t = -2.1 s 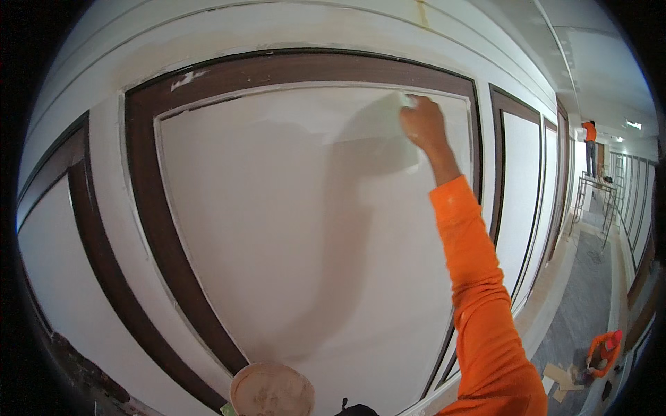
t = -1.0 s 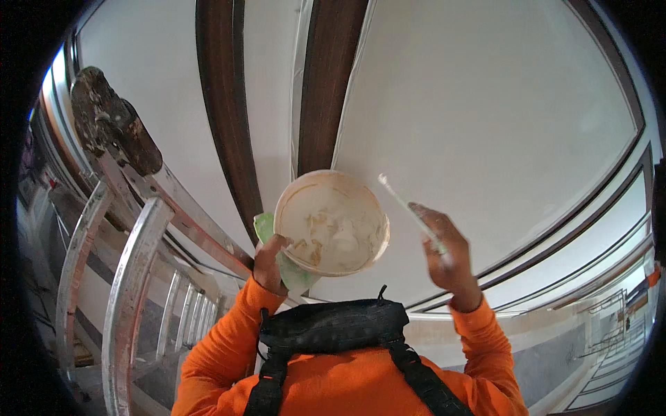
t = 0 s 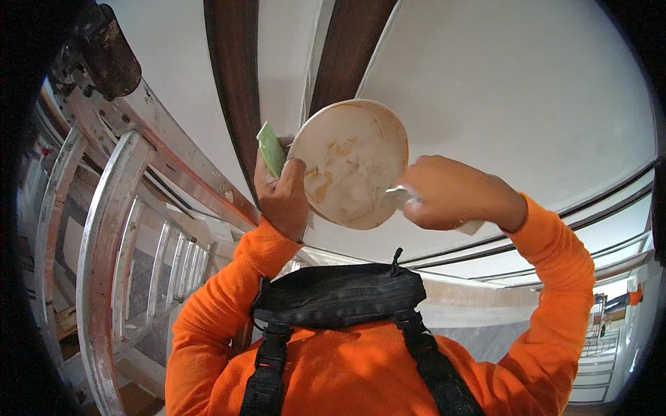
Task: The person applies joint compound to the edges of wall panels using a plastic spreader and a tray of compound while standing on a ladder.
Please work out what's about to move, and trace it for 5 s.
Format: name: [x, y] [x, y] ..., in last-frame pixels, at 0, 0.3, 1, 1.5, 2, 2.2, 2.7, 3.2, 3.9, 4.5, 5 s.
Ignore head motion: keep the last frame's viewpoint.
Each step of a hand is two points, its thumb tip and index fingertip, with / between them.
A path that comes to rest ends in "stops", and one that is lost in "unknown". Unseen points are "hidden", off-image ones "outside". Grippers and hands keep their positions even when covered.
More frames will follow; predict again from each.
green plastic spreader: [411, 196] [419, 168] [394, 208] [477, 161] hidden hidden [587, 18] hidden hidden [617, 68] hidden
round tub of joint compound: [349, 164] [359, 167] [350, 162] [346, 192] [344, 204] [343, 203] [345, 200] [343, 197] stops
green plastic spreader: [272, 151] [284, 140] [278, 132] [273, 166] [287, 178] [288, 178] [288, 177] [290, 172] stops
left hand: [295, 161]/[294, 144] [308, 153]/[302, 126] [299, 142]/[294, 124] [295, 171]/[291, 151] [300, 191]/[302, 192] [302, 191]/[296, 189] [301, 190]/[302, 187] [304, 185]/[306, 177] [302, 183]/[299, 179] stops
right hand: [421, 208]/[424, 204] [440, 179]/[432, 173] [409, 211]/[401, 208] [507, 152]/[500, 128] unknown

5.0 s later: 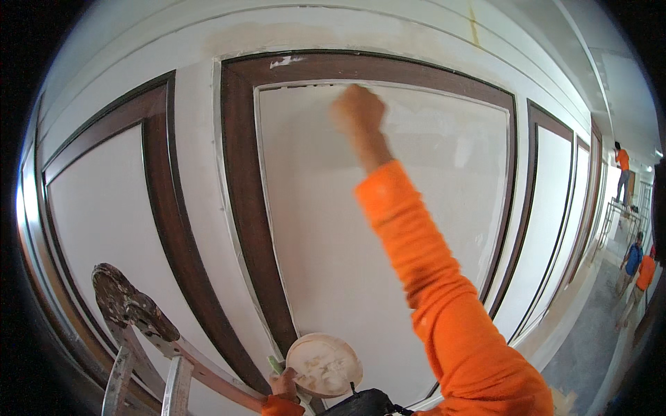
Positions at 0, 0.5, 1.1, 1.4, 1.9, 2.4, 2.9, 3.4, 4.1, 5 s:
green plastic spreader: [412, 125] [413, 113] [431, 124] [450, 123] [460, 125] [469, 128] [468, 127] [467, 126] [461, 157] [387, 124]
green plastic spreader: [276, 365] [272, 367] [272, 368] [272, 367] [268, 367] stops
left hand: [289, 371]/[286, 368] [286, 371]/[282, 371] [284, 371]/[280, 368] [284, 370]/[280, 368] [283, 368]/[272, 369] [279, 370]/[276, 368] [277, 366]/[276, 362] [276, 365]/[274, 363] [275, 365]/[271, 365] [279, 369]/[275, 368]
right hand: [343, 103]/[348, 103] [422, 136]/[414, 108] [424, 149]/[411, 125] [446, 122]/[450, 111] [281, 111]/[285, 106] [470, 118]/[474, 110] [282, 113]/[285, 109] [465, 148]/[459, 124] [459, 155]/[460, 135] [381, 111]/[385, 95]

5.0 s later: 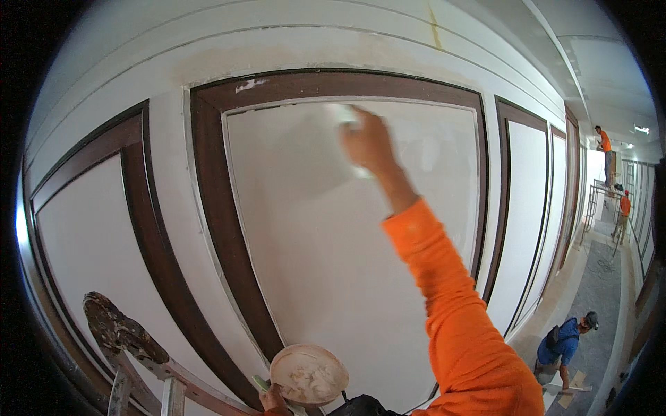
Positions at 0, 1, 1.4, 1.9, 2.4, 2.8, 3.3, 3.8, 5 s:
green plastic spreader: [352, 137] [263, 142] [320, 119] [314, 174] [291, 112] [282, 118] [292, 124] [351, 130] [273, 125]
right hand: [345, 125]/[348, 109] [281, 163]/[269, 137] [314, 146]/[295, 125] [333, 179]/[323, 158] [292, 121]/[301, 120] [278, 140]/[282, 117] [278, 151]/[267, 128] [346, 138]/[354, 119] [257, 157]/[245, 133]

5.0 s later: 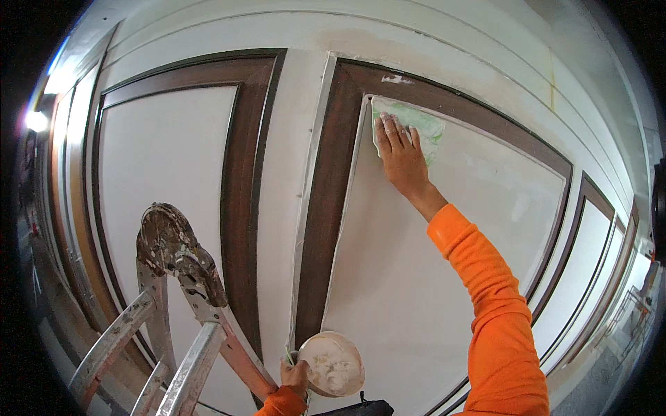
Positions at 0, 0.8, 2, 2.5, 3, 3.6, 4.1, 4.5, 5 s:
green plastic spreader: [408, 126] [430, 129] [411, 117] [403, 123] [392, 154] [411, 129] [404, 162] [368, 116] [410, 131]
right hand: [382, 149]/[380, 122] [421, 143]/[434, 128] [393, 130]/[386, 112] [383, 134]/[376, 118] [405, 176]/[396, 154] [387, 146]/[383, 120] [413, 180]/[411, 157] [370, 131]/[374, 121] [393, 149]/[386, 124]

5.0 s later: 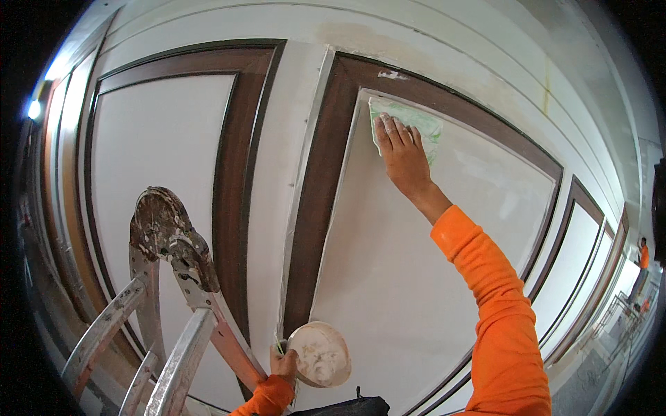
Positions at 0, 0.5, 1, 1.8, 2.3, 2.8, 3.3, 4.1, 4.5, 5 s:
green plastic spreader: [406, 126] [424, 153] [411, 114] [382, 103] [397, 171] [390, 330] [339, 354] [342, 371] [360, 364] [431, 149]
round tub of joint compound: [318, 355] [321, 356] [321, 356] [326, 355] [335, 355] [324, 346] [313, 347] [317, 349] stops
green plastic spreader: [279, 347] [281, 349] [281, 347] [279, 347] [287, 357] [273, 346] [266, 342] [271, 340] [268, 343] [268, 345]
left hand: [293, 353]/[287, 343] [293, 356]/[286, 345] [294, 354]/[289, 345] [294, 354]/[293, 354] [300, 357]/[303, 363] [286, 355]/[292, 353] [279, 347]/[284, 342] [282, 344]/[280, 336] [280, 345]/[272, 335] [279, 350]/[277, 343]
right hand: [389, 144]/[382, 119] [400, 161]/[397, 137] [406, 123]/[414, 121] [390, 111]/[385, 100] [400, 165]/[394, 155] [396, 324]/[386, 315] [352, 356]/[336, 353] [354, 373]/[342, 371] [348, 352]/[340, 354] [438, 171]/[439, 144]

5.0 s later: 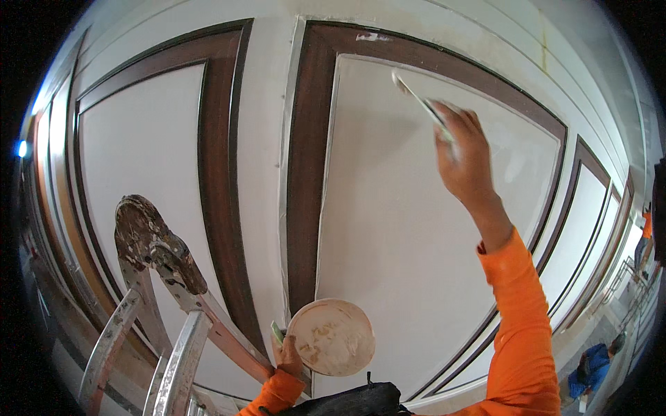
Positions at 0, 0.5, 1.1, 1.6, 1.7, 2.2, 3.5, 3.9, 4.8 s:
green plastic spreader: [427, 109] [417, 92] [467, 119] [335, 58] [360, 99] [392, 68] [446, 86] [432, 90] [400, 71]
right hand: [437, 134]/[436, 103] [398, 114]/[392, 86] [456, 108]/[465, 102] [330, 73]/[337, 74] [357, 79]/[365, 76] [388, 75]/[396, 75] [441, 101]/[445, 83] [413, 112]/[406, 86] [397, 79]/[404, 81]

